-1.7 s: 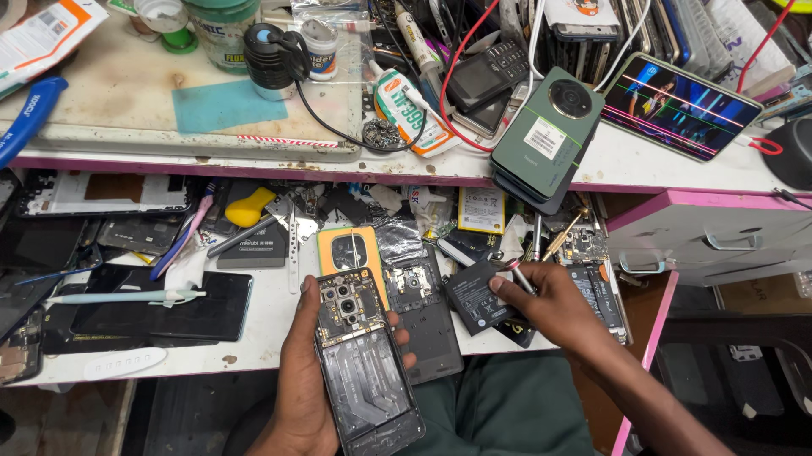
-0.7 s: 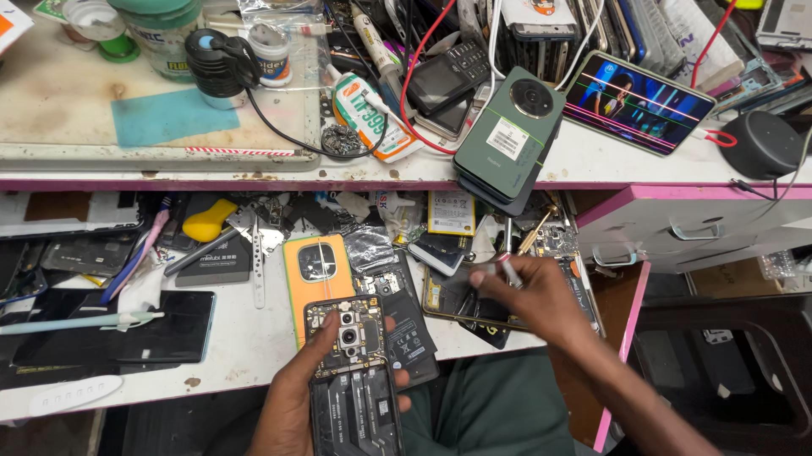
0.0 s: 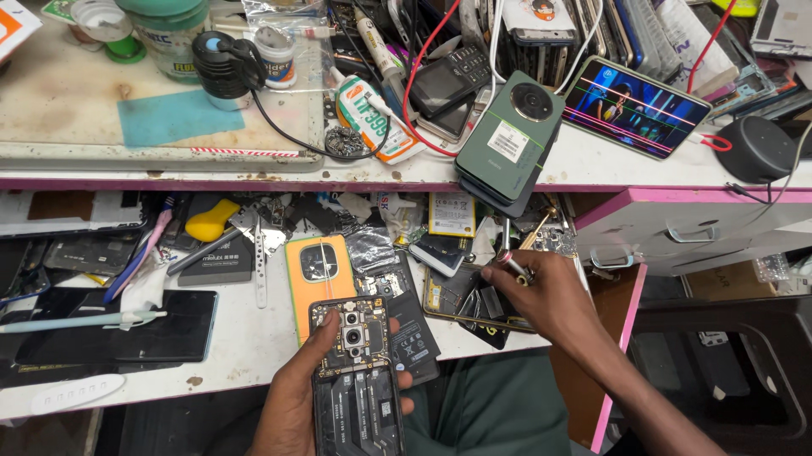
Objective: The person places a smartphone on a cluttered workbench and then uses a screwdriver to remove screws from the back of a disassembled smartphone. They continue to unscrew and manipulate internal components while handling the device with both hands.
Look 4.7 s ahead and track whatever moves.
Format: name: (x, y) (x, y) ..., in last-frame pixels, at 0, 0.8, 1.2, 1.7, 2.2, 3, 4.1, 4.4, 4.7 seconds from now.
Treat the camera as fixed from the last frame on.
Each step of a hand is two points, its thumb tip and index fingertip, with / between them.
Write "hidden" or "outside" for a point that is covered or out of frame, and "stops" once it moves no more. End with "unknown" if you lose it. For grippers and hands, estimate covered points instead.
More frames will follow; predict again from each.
opened black smartphone: (354, 379) (351, 350) (353, 336) (367, 332) (381, 337) (387, 342) (390, 352) stops
black phone battery: (410, 343) (411, 338) (396, 355) (396, 355) (392, 363) (395, 371) (393, 380) stops
silver screwdriver with red cap: (516, 267) (475, 325) (461, 341) (461, 347) (465, 343) (463, 349) stops
left hand: (331, 307)/(383, 320) (299, 317)/(328, 300) (337, 332)/(340, 325) (368, 364)/(357, 325) (381, 370)/(366, 308) (384, 374)/(373, 309) (371, 350)/(378, 308) (371, 359)/(379, 315) (367, 356)/(378, 318)
right hand: (485, 278)/(492, 281) (447, 353)/(448, 340) (433, 371)/(436, 362) (427, 377)/(434, 371) (429, 383)/(435, 347) (419, 393)/(430, 375) (412, 388)/(416, 363) (414, 392)/(413, 359) (415, 392)/(411, 357)

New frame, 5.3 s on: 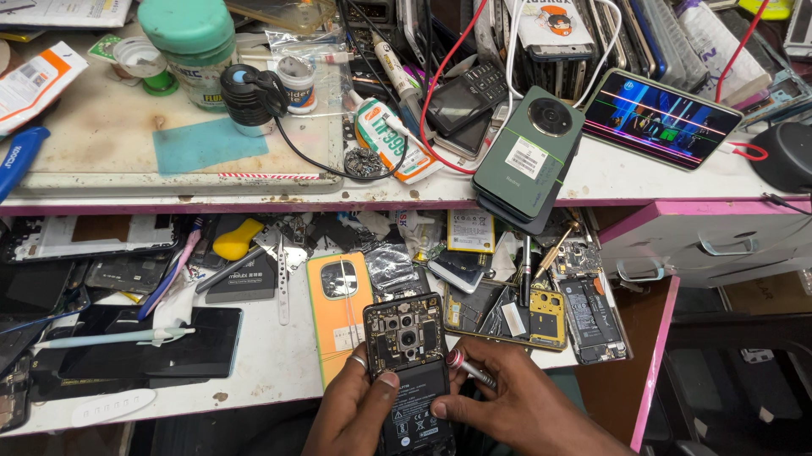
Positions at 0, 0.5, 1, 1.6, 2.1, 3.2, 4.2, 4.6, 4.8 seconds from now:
opened black smartphone: (411, 374) (414, 376) (410, 380) (414, 378) (411, 384) (417, 384) (435, 391) stops
black phone battery: (415, 402) (417, 403) (415, 407) (420, 404) (416, 410) (425, 412) (441, 436) stops
silver screwdriver with red cap: (475, 370) (476, 371) (475, 379) (479, 374) (476, 381) (487, 363) (513, 416) (502, 426) (501, 427)
left hand: (390, 377)/(402, 335) (391, 376)/(395, 333) (387, 378)/(407, 342) (394, 383)/(400, 336) (388, 383)/(407, 357) (398, 396)/(404, 344) (417, 406)/(424, 361) stops
right hand: (434, 414)/(437, 387) (436, 410)/(433, 373) (438, 415)/(453, 384) (439, 413)/(458, 385) (436, 419)/(451, 386) (455, 386)/(461, 380) (456, 411)/(453, 393) (446, 417)/(444, 398) (447, 418)/(445, 401)

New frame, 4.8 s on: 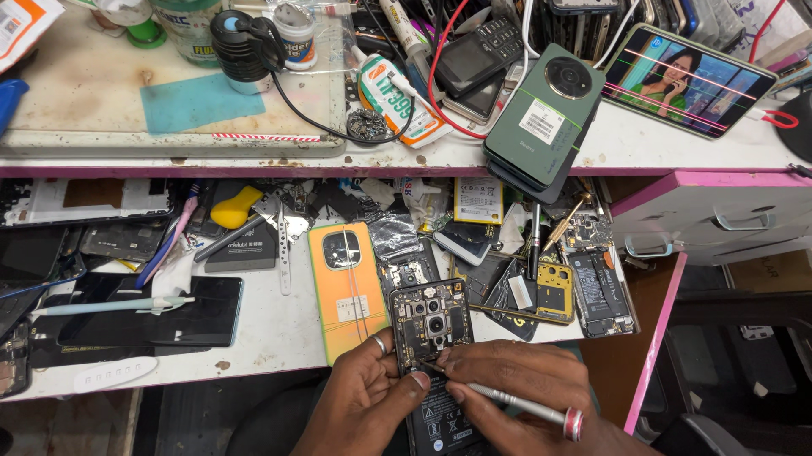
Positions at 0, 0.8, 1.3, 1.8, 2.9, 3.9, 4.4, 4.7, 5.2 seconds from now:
opened black smartphone: (438, 365) (438, 368) (438, 368) (433, 374) (395, 354) (345, 347) (343, 344) (346, 344) (353, 345)
black phone battery: (443, 410) (439, 412) (438, 412) (431, 413) (402, 383) (357, 363) (355, 361) (357, 360) (364, 361)
silver screwdriver with red cap: (510, 399) (512, 413) (512, 415) (515, 418) (618, 287) (419, 312) (417, 312) (443, 288) (509, 267)
black inner phone frame with orange coil: (395, 234) (395, 234) (395, 234) (395, 234) (395, 234) (395, 234) (391, 239) (395, 235) (424, 241)
left hand: (423, 377)/(432, 333) (416, 373)/(429, 344) (416, 373)/(431, 339) (412, 375)/(429, 345) (365, 344)/(380, 318) (316, 326)/(332, 318) (316, 324)/(331, 316) (316, 324)/(333, 318) (325, 325)/(343, 319)
right hand: (453, 389)/(452, 373) (453, 390)/(455, 374) (453, 390)/(454, 376) (459, 398)/(459, 384) (578, 273)/(555, 287) (424, 321)/(411, 299) (434, 310)/(412, 288) (439, 275)/(431, 256) (491, 229)/(491, 226)

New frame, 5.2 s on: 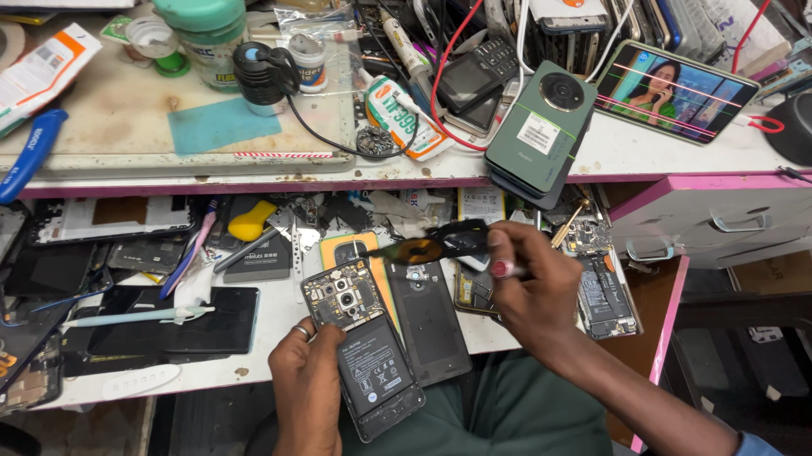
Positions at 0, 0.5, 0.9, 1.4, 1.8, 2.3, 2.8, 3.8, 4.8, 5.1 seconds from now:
opened black smartphone: (364, 350) (372, 353) (400, 364) (440, 381) (439, 381) (446, 377) (456, 385) (459, 402) (451, 420) (448, 420)
black phone battery: (374, 365) (381, 369) (399, 384) hidden hidden hidden hidden hidden hidden hidden
silver screwdriver with red cap: (510, 270) (600, 217) (497, 282) (473, 296) (476, 284) (513, 326) (522, 329) (524, 320) (507, 346) (505, 352)
black inner phone frame with orange coil: (429, 247) (474, 275) (455, 371) (440, 382) (440, 380) (448, 380) (458, 388) (460, 409) (453, 429) (451, 429)
left hand: (337, 330)/(354, 325) (348, 333)/(362, 327) (358, 321)/(387, 330) (417, 369)/(424, 337) (420, 368)/(432, 340) (422, 369)/(437, 345) (432, 364)/(444, 362) (430, 371)/(446, 341) (429, 361)/(443, 348) (421, 360)/(435, 348)
right hand: (492, 235)/(491, 231) (562, 216)/(553, 225) (466, 290)/(457, 302) (441, 305)/(439, 300) (452, 294)/(454, 278) (481, 341)/(471, 336) (490, 356)/(476, 339) (492, 338)/(486, 336) (480, 364)/(462, 357) (474, 362)/(455, 362)

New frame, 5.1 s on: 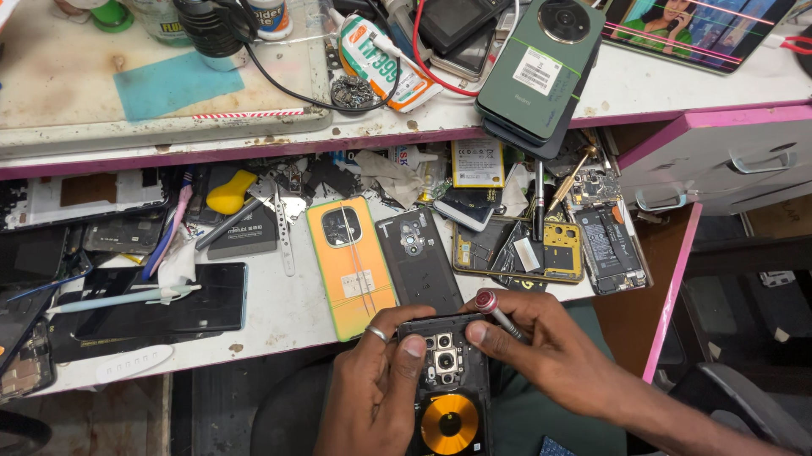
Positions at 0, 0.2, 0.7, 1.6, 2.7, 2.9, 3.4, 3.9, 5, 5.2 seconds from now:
opened black smartphone: (445, 393) (443, 391) (444, 388) (449, 373) (451, 361) (448, 363) (448, 367) (452, 368) (432, 352) (430, 347)
silver screwdriver with red cap: (504, 319) (498, 315) (511, 315) (518, 297) (510, 302) (506, 308) stops
black inner phone frame with orange coil: (448, 403) (445, 400) (446, 395) (450, 374) (452, 361) (450, 364) (449, 367) (453, 367) (433, 362) (431, 356)
left hand: (414, 334)/(430, 319) (414, 331)/(429, 316) (413, 329)/(427, 307) (422, 341)/(425, 293) (423, 345)/(412, 277) (422, 346)/(412, 279) (423, 346)/(416, 284) (426, 367)/(411, 281) (407, 334)/(407, 318) (404, 336)/(413, 312)
right hand: (471, 332)/(452, 332) (473, 330)/(452, 325) (475, 350)/(471, 337) (477, 325)/(470, 317) (473, 322)/(457, 311) (472, 325)/(458, 314) (478, 340)/(472, 322) (474, 339)/(471, 325) (463, 343)/(456, 324) (463, 338)/(452, 316)

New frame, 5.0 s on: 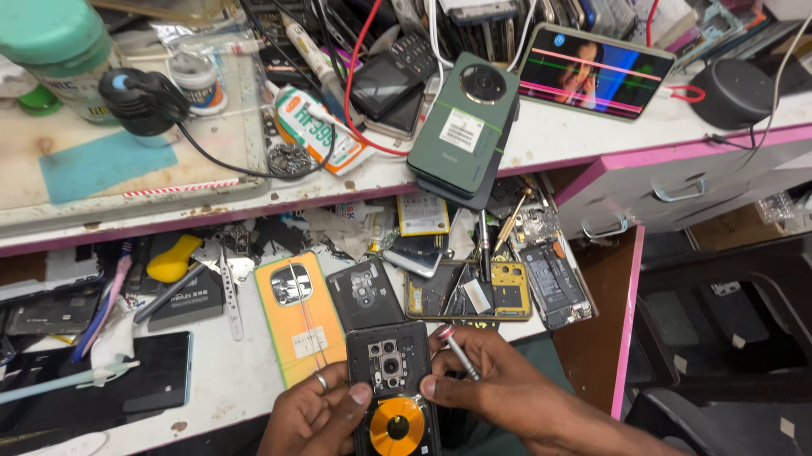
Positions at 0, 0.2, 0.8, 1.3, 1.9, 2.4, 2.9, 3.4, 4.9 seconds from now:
opened black smartphone: (393, 399) (391, 394) (387, 382) (387, 386) (338, 370) (369, 351) (441, 425) (325, 416) (321, 436)
silver screwdriver with red cap: (461, 355) (458, 351) (456, 360) (459, 353) (441, 383) (482, 306) (473, 339) (495, 273) (407, 339)
black inner phone frame with orange coil: (395, 409) (392, 404) (389, 389) (390, 396) (338, 369) (369, 351) (440, 430) (325, 416) (321, 436)
left hand: (369, 381)/(371, 362) (365, 384)/(376, 356) (364, 382)/(368, 354) (361, 370)/(379, 335) (285, 344)/(306, 328) (219, 339)/(321, 319) (441, 451)/(450, 414) (312, 362)/(328, 360) (308, 375)/(325, 381)
right hand: (419, 390)/(412, 370) (419, 384)/(409, 361) (417, 390)/(408, 361) (414, 381)/(410, 358) (400, 424)/(396, 408) (443, 325)/(436, 318) (431, 376)/(425, 360) (484, 282)/(483, 275) (405, 349)/(417, 329)

